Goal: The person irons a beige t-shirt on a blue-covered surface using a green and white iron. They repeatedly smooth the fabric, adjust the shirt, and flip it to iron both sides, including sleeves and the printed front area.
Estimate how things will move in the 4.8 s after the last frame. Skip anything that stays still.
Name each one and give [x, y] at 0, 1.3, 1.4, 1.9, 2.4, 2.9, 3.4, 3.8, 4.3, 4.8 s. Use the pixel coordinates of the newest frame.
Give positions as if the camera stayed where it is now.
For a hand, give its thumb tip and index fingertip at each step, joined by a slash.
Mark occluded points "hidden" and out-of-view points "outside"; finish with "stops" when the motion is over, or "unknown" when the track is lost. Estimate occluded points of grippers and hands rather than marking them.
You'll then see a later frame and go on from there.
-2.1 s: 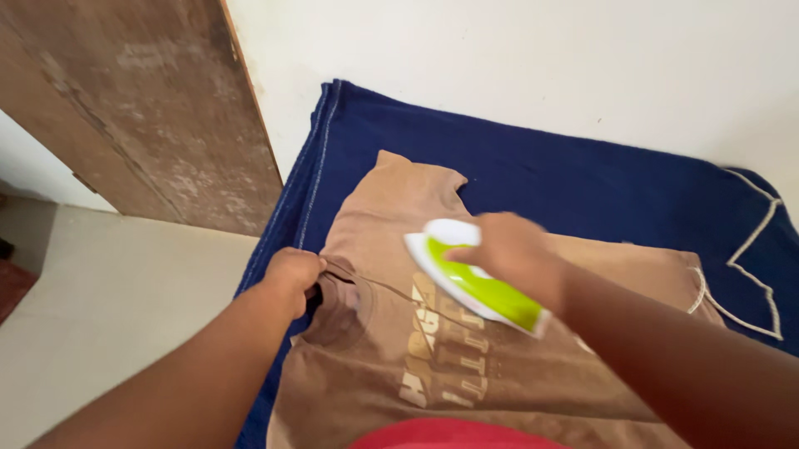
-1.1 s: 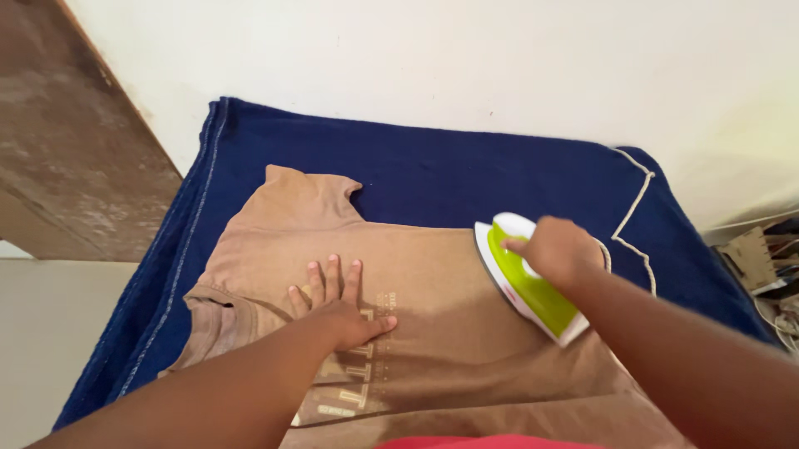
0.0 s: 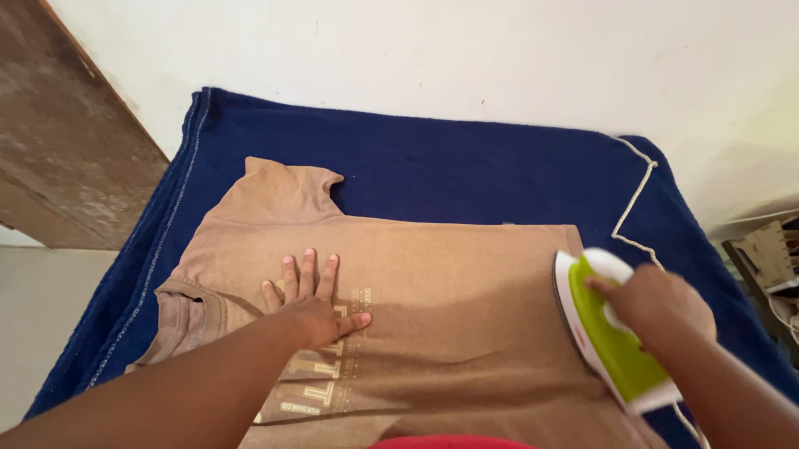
green and white iron: [614, 329] [571, 341] [606, 342] [475, 343] [571, 310] [441, 265] [596, 270] [595, 314] [535, 322] [448, 309]
beige printed t-shirt: [406, 331] [406, 331] [406, 331] [406, 331] [406, 331] [406, 331] [406, 331] [406, 331] [406, 331] [379, 324]
left hand: [372, 317]/[333, 255] [376, 309]/[335, 250] [376, 308]/[336, 249] [376, 309]/[336, 249] [370, 317]/[330, 255] [370, 316]/[328, 256] [373, 313]/[331, 254] [372, 315]/[331, 254] [250, 273]/[223, 258] [202, 267]/[200, 274]
right hand: [587, 280]/[632, 304] [539, 345]/[572, 318] [572, 341]/[605, 318] [448, 346]/[475, 315] [529, 286]/[570, 280] [411, 248]/[444, 238] [563, 230]/[607, 247] [563, 273]/[605, 282] [502, 327]/[524, 296] [401, 295]/[445, 282]

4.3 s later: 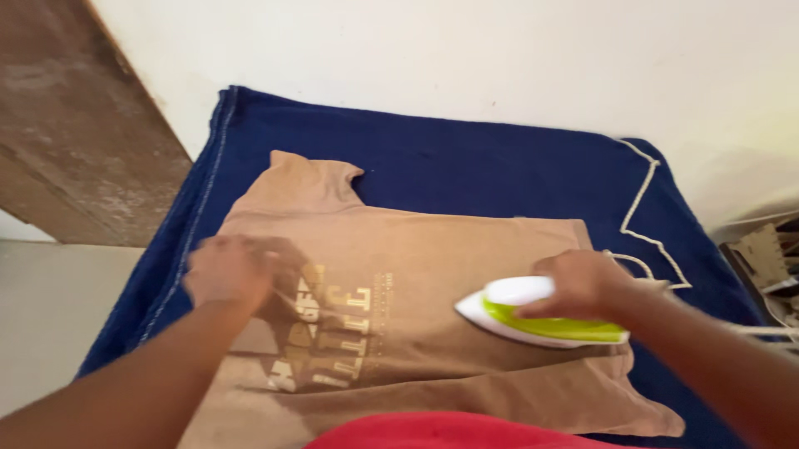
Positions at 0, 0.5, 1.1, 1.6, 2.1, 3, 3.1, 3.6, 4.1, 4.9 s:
green and white iron: [543, 314] [461, 301] [487, 314] [487, 314] [487, 314] [378, 214] [352, 207] [297, 242] [298, 222] [311, 197]
beige printed t-shirt: [418, 319] [389, 315] [390, 317] [385, 299] [401, 294] [399, 304] [400, 299] [404, 309] stops
left hand: [274, 261]/[248, 247] [227, 255]/[224, 262] [241, 223]/[232, 241] [272, 178]/[267, 185] [335, 213]/[329, 188] [245, 271]/[236, 283] [247, 278]/[240, 288] [247, 285]/[243, 295] [251, 284]/[249, 294] [257, 258]/[253, 265]
right hand: [517, 314]/[536, 287] [421, 283]/[462, 273] [418, 234]/[463, 225] [354, 197]/[361, 202] [363, 198]/[378, 172] [330, 206]/[373, 192] [300, 208]/[338, 187] [242, 246]/[281, 216] [241, 217]/[288, 196] [256, 181]/[300, 177]

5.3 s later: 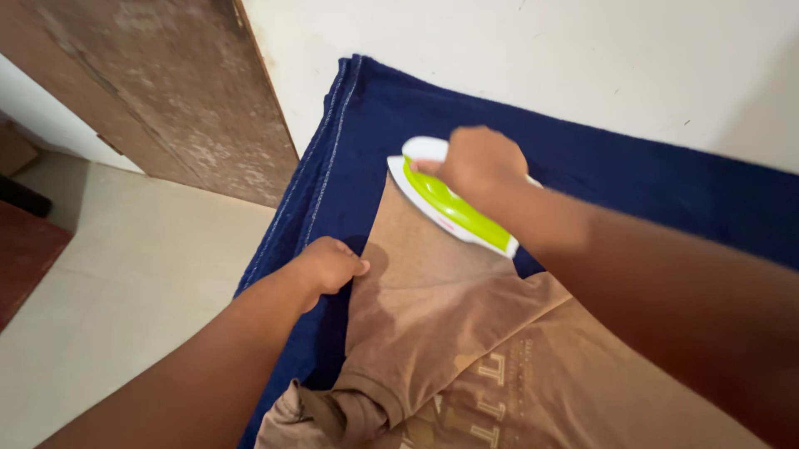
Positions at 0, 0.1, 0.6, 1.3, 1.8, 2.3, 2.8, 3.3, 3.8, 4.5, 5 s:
green and white iron: [453, 200] [449, 194] [490, 241] [505, 238] [437, 198] [440, 196] [436, 231] [422, 242] [438, 214] [730, 326] outside
beige printed t-shirt: [531, 368] [530, 366] [536, 364] [547, 362] [534, 358] [534, 357] [533, 355] [525, 352] [532, 356] [511, 360] [528, 357]
left hand: [368, 266]/[361, 271] [367, 266]/[360, 271] [364, 262]/[355, 261] [356, 313]/[350, 312] [347, 314]/[342, 310] [344, 315]/[341, 310] [343, 312]/[339, 307] [343, 309]/[339, 303] [344, 309]/[341, 306] [324, 290]/[318, 290] [353, 289]/[301, 291]
right hand: [412, 172]/[460, 177] [407, 166]/[456, 170] [457, 247]/[484, 216] [469, 238]/[501, 211] [396, 180]/[445, 175] [396, 176]/[447, 174] [401, 233]/[439, 206] [397, 245]/[431, 211] [399, 207]/[438, 186] [714, 305]/[761, 317] outside

